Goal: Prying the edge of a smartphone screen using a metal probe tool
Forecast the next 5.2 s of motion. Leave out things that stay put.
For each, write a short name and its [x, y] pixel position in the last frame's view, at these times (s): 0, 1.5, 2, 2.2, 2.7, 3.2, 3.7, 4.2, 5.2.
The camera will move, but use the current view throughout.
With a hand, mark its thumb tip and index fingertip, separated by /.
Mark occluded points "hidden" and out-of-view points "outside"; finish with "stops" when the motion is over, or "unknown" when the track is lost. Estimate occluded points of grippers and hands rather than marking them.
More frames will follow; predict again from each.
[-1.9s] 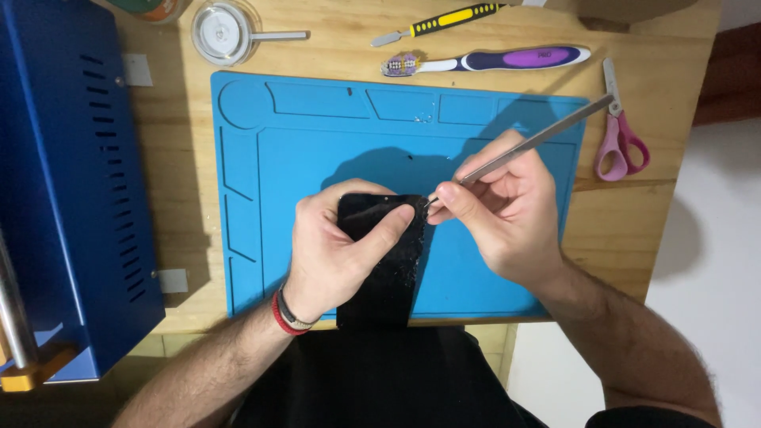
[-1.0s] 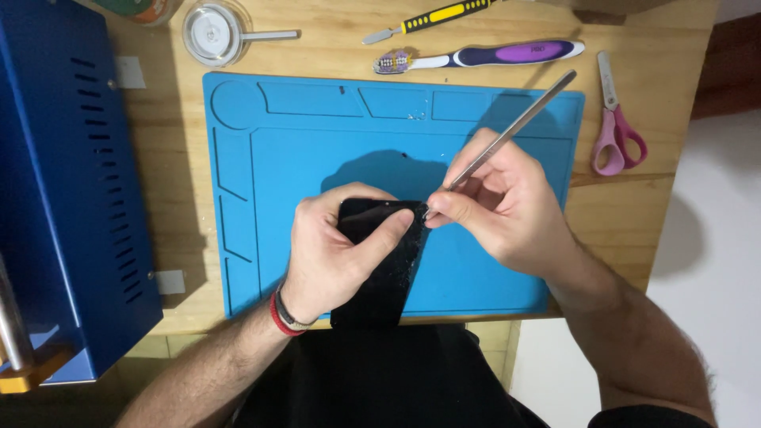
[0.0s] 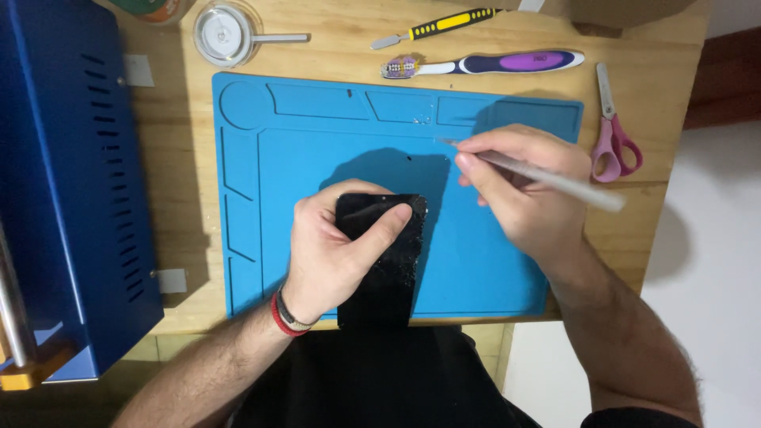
metal tweezers (probe tool): [531, 172] [523, 154] [529, 170] [528, 169] [515, 163] [511, 155] [513, 155] [508, 158] [525, 164]
right hand: [459, 152]/[457, 150] [480, 129]/[460, 125] [452, 193]/[450, 185] [446, 194]/[456, 183] [442, 197]/[450, 188] [448, 197]/[456, 188] [447, 197]/[456, 189] [445, 193]/[456, 184] [448, 199]/[461, 190]

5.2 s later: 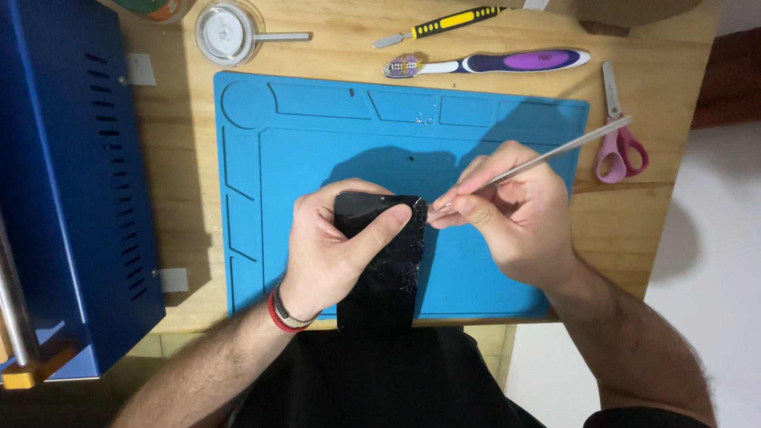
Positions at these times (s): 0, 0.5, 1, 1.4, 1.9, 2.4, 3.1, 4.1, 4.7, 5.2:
metal tweezers (probe tool): [530, 165] [543, 161] [486, 149] [457, 183] [522, 137] [530, 103] [563, 127] [533, 162] [519, 159] [518, 153]
right hand: [452, 200]/[465, 191] [465, 158]/[469, 156] [463, 141]/[455, 133] [447, 171]/[433, 171] [484, 128]/[487, 121] [498, 93]/[497, 96] [561, 119]/[530, 127] [455, 187]/[472, 180] [451, 187]/[463, 185] [452, 185]/[464, 183]

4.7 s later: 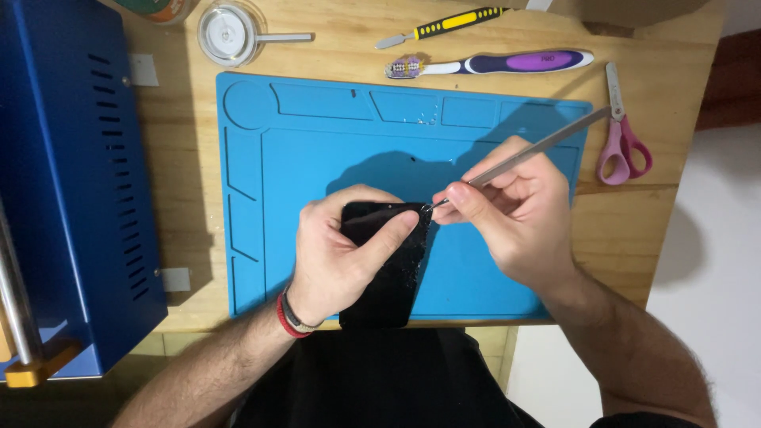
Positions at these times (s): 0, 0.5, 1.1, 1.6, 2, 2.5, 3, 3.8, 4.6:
cracked black smartphone screen: [382, 269] [382, 268] [382, 265] [382, 268] [383, 266] [380, 266] [381, 266] [385, 213] [400, 202]
metal tweezers (probe tool): [518, 159] [518, 153] [527, 157] [531, 156] [525, 153] [520, 155] [521, 154] [478, 186] [553, 158]
left hand: [413, 215]/[407, 217] [415, 214]/[407, 216] [412, 211]/[403, 211] [414, 214]/[405, 217] [413, 211]/[404, 215] [410, 209]/[401, 213] [411, 211]/[403, 215] [401, 124]/[389, 140] [431, 195]/[413, 140]
right hand: [450, 187]/[462, 186] [451, 185]/[463, 184] [452, 188]/[466, 184] [455, 189]/[474, 182] [454, 187]/[472, 179] [450, 186]/[469, 179] [448, 194]/[471, 183] [435, 231]/[443, 222] [493, 183]/[502, 176]

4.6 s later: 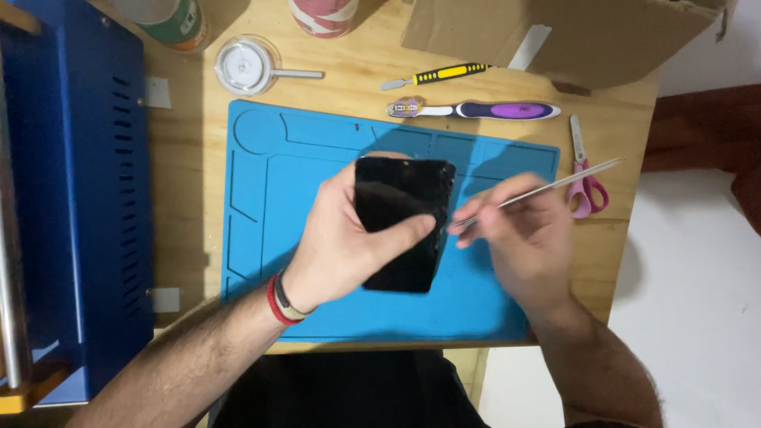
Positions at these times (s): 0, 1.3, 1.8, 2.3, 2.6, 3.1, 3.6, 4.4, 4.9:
cracked black smartphone screen: [401, 226] [410, 260] [406, 262] [401, 262] [402, 262] [402, 262] [401, 262] [398, 270] [397, 272]
metal tweezers (probe tool): [534, 193] [562, 198] [557, 194] [557, 193] [557, 193] [556, 191] [555, 189] [524, 180] [519, 181]
left hand: [429, 221]/[415, 171] [442, 231]/[438, 224] [440, 232]/[430, 231] [438, 230]/[427, 231] [437, 229]/[421, 234] [438, 231]/[422, 237] [438, 233]/[422, 239] [442, 244]/[431, 254] [439, 243]/[415, 258]
right hand: [483, 212]/[491, 206] [494, 204]/[511, 204] [486, 203]/[504, 206] [486, 203]/[505, 205] [485, 203]/[502, 202] [487, 203]/[503, 203] [484, 203]/[505, 202] [463, 217]/[479, 215] [460, 220]/[475, 218]

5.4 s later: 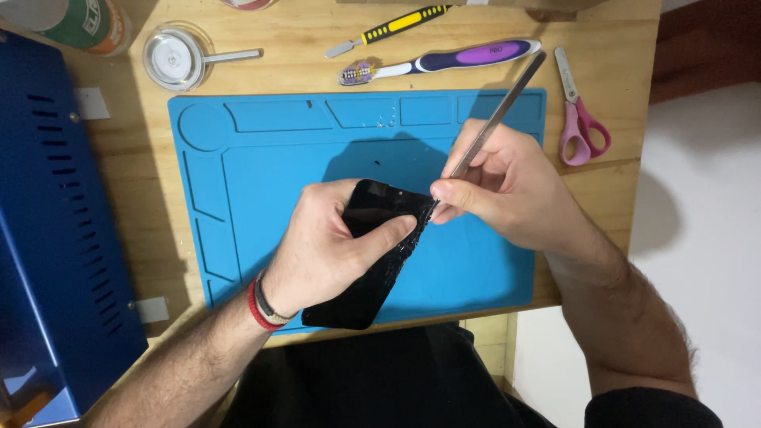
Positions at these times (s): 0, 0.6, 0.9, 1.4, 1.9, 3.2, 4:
cracked black smartphone screen: [369, 254] [372, 246] [372, 245] [376, 247] [386, 247] [382, 248] [377, 240]
metal tweezers (probe tool): [489, 132] [509, 128] [522, 134] [537, 139] [541, 133] [543, 147] [528, 153]
left hand: [412, 218]/[389, 234] [405, 201]/[382, 213] [404, 199]/[370, 220] [408, 204]/[372, 228] [391, 242]/[419, 166] [412, 210]/[406, 199] [406, 205]/[400, 187]
right hand: [430, 190]/[447, 183] [444, 160]/[458, 162] [448, 165]/[465, 163] [455, 171]/[474, 164] [457, 161]/[476, 157] [464, 172]/[484, 165] [462, 170]/[482, 167]

